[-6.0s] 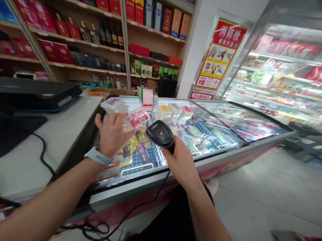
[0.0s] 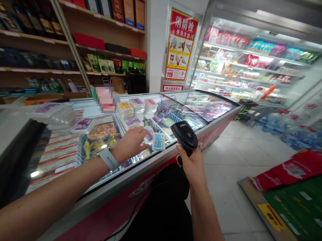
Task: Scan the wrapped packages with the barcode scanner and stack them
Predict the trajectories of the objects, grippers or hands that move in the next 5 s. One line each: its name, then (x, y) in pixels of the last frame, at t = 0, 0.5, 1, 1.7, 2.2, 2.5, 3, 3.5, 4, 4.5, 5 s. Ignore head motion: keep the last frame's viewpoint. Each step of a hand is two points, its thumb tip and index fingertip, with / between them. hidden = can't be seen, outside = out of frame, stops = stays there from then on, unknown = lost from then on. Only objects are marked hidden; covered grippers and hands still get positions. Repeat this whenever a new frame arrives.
black barcode scanner: (185, 135) (197, 129) (210, 122) (126, 121) (119, 126) (120, 127) (119, 128) (121, 127) (152, 117) (171, 118) (173, 120)
wrapped package with blue label: (159, 141) (160, 143) (139, 132) (86, 123) (76, 120) (79, 120) (81, 121) (77, 120) (76, 124) stops
left hand: (148, 142)/(149, 134) (161, 134)/(164, 138) (131, 137)/(135, 123) (93, 133)/(81, 121) (89, 129)/(71, 119) (89, 130)/(72, 120) (88, 130)/(71, 120) (86, 128)/(67, 121) (88, 128)/(66, 130) (133, 131)/(142, 125) (139, 135)/(145, 129)

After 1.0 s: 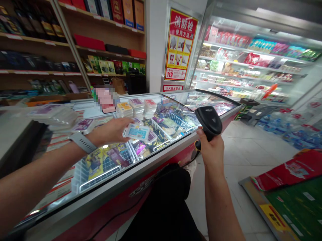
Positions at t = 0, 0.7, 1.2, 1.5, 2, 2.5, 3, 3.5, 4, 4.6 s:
black barcode scanner: (209, 121) (125, 121) (119, 127) (119, 127) (119, 128) (120, 127) (151, 118) (169, 118) (172, 120) (132, 110)
wrapped package with blue label: (138, 133) (93, 124) (83, 121) (84, 121) (85, 122) (79, 121) (76, 125) (77, 125) (77, 125) hidden
wrapped package with purple label: (150, 137) (150, 137) (150, 137) (150, 137) (150, 137) (150, 137) (150, 137) (150, 137) (146, 133) (87, 124)
left hand: (130, 138)/(135, 124) (93, 133)/(81, 122) (89, 130)/(71, 120) (89, 131)/(72, 121) (88, 131)/(71, 121) (86, 129)/(67, 122) (88, 128)/(66, 131) (133, 131)/(142, 125) (139, 135)/(145, 129) (90, 132)/(79, 121)
right hand: (199, 130)/(203, 125) (131, 131)/(131, 126) (126, 136)/(125, 131) (125, 136)/(125, 132) (126, 137)/(126, 133) (128, 136)/(127, 132) (150, 128)/(153, 123) (165, 129)/(168, 124) (166, 130)/(169, 124) (136, 120)/(138, 115)

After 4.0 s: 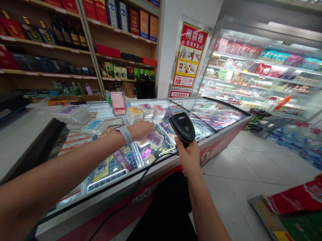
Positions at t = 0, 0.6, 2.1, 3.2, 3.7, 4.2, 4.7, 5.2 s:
black barcode scanner: (182, 127) (143, 115) (133, 133) (135, 129) (162, 115) (188, 115) (183, 114) (135, 130)
wrapped package with purple label: (154, 139) (101, 125) (107, 126) (90, 122) (93, 123) (93, 123) (93, 123) hidden
wrapped package with yellow label: (142, 143) (142, 143) (142, 143) (142, 143) (142, 143) (147, 138) (119, 128) (106, 120)
left hand: (147, 139)/(153, 134) (103, 134)/(95, 123) (104, 134)/(97, 123) (97, 128)/(81, 123) (115, 135)/(111, 131) (145, 144)/(138, 139) (115, 135)/(109, 125) (107, 131)/(92, 120)
right hand: (176, 137)/(179, 131) (146, 125)/(148, 120) (140, 137)/(137, 134) (142, 134)/(141, 131) (159, 122)/(163, 120) (182, 116)/(182, 118) (175, 117)/(176, 118) (141, 135)/(142, 131)

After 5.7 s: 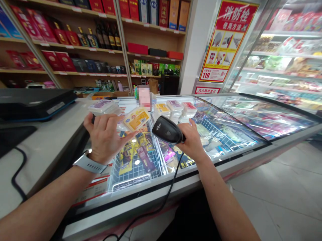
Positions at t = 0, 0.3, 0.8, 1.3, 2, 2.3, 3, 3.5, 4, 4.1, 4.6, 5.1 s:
black barcode scanner: (168, 130) (168, 130) (168, 130) (190, 118) (245, 122) (244, 123) (241, 120) (184, 122) (171, 130) stops
wrapped package with yellow label: (136, 119) (136, 119) (135, 118) (119, 116) (122, 115) stops
wrapped package with purple label: (169, 126) (169, 126) (169, 126) (169, 126) (170, 128) (169, 129) (162, 125) (141, 120) (140, 118) (140, 118) (140, 118) (134, 115)
left hand: (136, 132)/(123, 118) (137, 132)/(122, 118) (135, 131)/(120, 117) (123, 122)/(107, 121) (167, 136)/(161, 126) (168, 135)/(162, 127) (159, 133)/(152, 123) (140, 131)/(129, 119) (141, 132)/(127, 119) (140, 132)/(127, 119) (141, 132)/(127, 118) (135, 128)/(120, 115)
right hand: (171, 138)/(173, 133) (171, 138)/(173, 133) (172, 138)/(174, 133) (188, 129)/(191, 125) (236, 123)/(230, 125) (235, 123)/(229, 125) (231, 122)/(228, 123) (184, 133)/(188, 129) (174, 140)/(175, 133) stops

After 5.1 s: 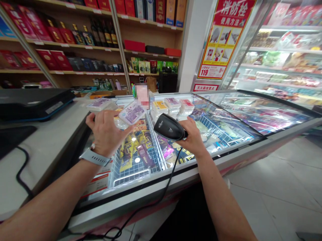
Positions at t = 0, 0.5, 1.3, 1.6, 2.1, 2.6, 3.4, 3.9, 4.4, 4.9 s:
black barcode scanner: (170, 127) (191, 114) (236, 116) (237, 117) (236, 116) (206, 111) (168, 127) (168, 128) (174, 123) (191, 115)
wrapped package with purple label: (132, 112) (115, 111) (119, 111) (119, 111) (119, 111) (119, 111) (119, 111) (119, 111) hidden hidden
wrapped package with yellow label: (167, 126) (167, 126) (167, 126) (168, 126) (165, 127) (133, 117) (137, 117) (137, 117) (116, 106) (122, 106)
left hand: (134, 125)/(118, 113) (119, 118)/(104, 115) (167, 132)/(162, 122) (168, 131)/(162, 126) (162, 133)/(156, 124) (132, 127)/(121, 116) (133, 128)/(124, 114) (134, 128)/(125, 115) (120, 118)/(104, 109) (121, 126)/(114, 129)
right hand: (173, 136)/(174, 128) (189, 125)/(194, 120) (227, 119)/(225, 120) (228, 120)/(226, 120) (227, 119)/(224, 119) (199, 121)/(201, 118) (175, 137)/(173, 130) (175, 138)/(172, 131) (178, 134)/(178, 127) (189, 126)/(192, 120)

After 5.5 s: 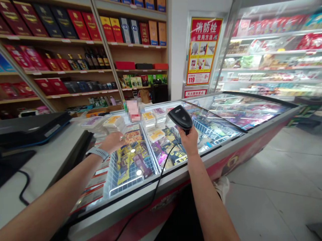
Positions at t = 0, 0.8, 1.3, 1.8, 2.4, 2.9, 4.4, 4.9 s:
black barcode scanner: (180, 118) (206, 118) (188, 117) (158, 132) (153, 136) (153, 136) (172, 122) (191, 117)
wrapped package with yellow label: (156, 135) (157, 135) (133, 131) (129, 131) (129, 131) (129, 131) (109, 119) (109, 119)
left hand: (128, 140)/(124, 137) (155, 141)/(151, 137) (133, 140)/(125, 132) (128, 139)/(120, 130) (129, 140)/(120, 129) (130, 140)/(120, 129) (146, 118)/(142, 125) (145, 120)/(145, 123)
right hand: (178, 127)/(181, 124) (200, 122)/(199, 122) (183, 126)/(186, 123) (162, 140)/(162, 134) (159, 143)/(158, 137) (159, 143)/(158, 137) (173, 131)/(176, 128) (186, 125)/(189, 122)

